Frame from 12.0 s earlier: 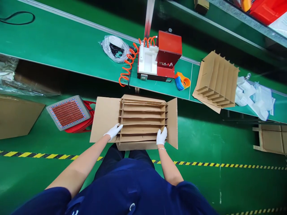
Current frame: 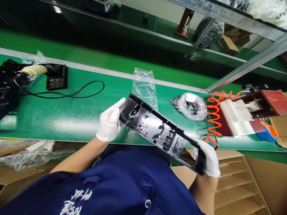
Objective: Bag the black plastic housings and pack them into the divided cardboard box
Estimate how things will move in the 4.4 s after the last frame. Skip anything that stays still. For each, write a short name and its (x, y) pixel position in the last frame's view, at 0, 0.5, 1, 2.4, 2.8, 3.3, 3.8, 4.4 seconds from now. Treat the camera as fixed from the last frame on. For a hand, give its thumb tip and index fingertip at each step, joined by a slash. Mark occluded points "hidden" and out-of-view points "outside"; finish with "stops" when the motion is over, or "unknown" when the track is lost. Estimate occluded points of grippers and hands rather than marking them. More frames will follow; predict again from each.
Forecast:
black plastic housing: (161, 133) (157, 133) (155, 131) (152, 129) (143, 108) (126, 109) (124, 107) (126, 111)
left hand: (119, 107)/(125, 100) (118, 110)/(119, 100) (114, 110)/(116, 99) (119, 101)/(117, 103) (118, 87)/(129, 91) (101, 85)/(119, 86) (94, 85)/(116, 86) (96, 86)/(120, 86)
right hand: (198, 141)/(196, 150) (200, 143)/(193, 142) (202, 144)/(194, 141) (206, 140)/(189, 139) (166, 148)/(165, 138) unknown

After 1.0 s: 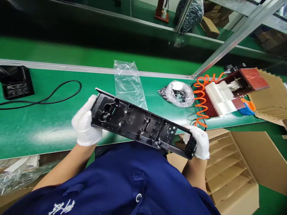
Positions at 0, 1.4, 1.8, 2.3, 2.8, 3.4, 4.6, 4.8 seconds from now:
black plastic housing: (143, 125) (138, 123) (126, 103) (109, 106) (106, 105) (108, 109) (119, 112) (128, 112)
left hand: (93, 109)/(93, 97) (97, 99)/(95, 101) (90, 83)/(108, 86) (68, 83)/(93, 82) (62, 85)/(90, 82) (61, 85)/(95, 82) (83, 86)/(107, 84) (96, 86)/(115, 84)
right hand: (190, 128)/(183, 127) (193, 124)/(178, 126) (156, 139)/(154, 130) unknown

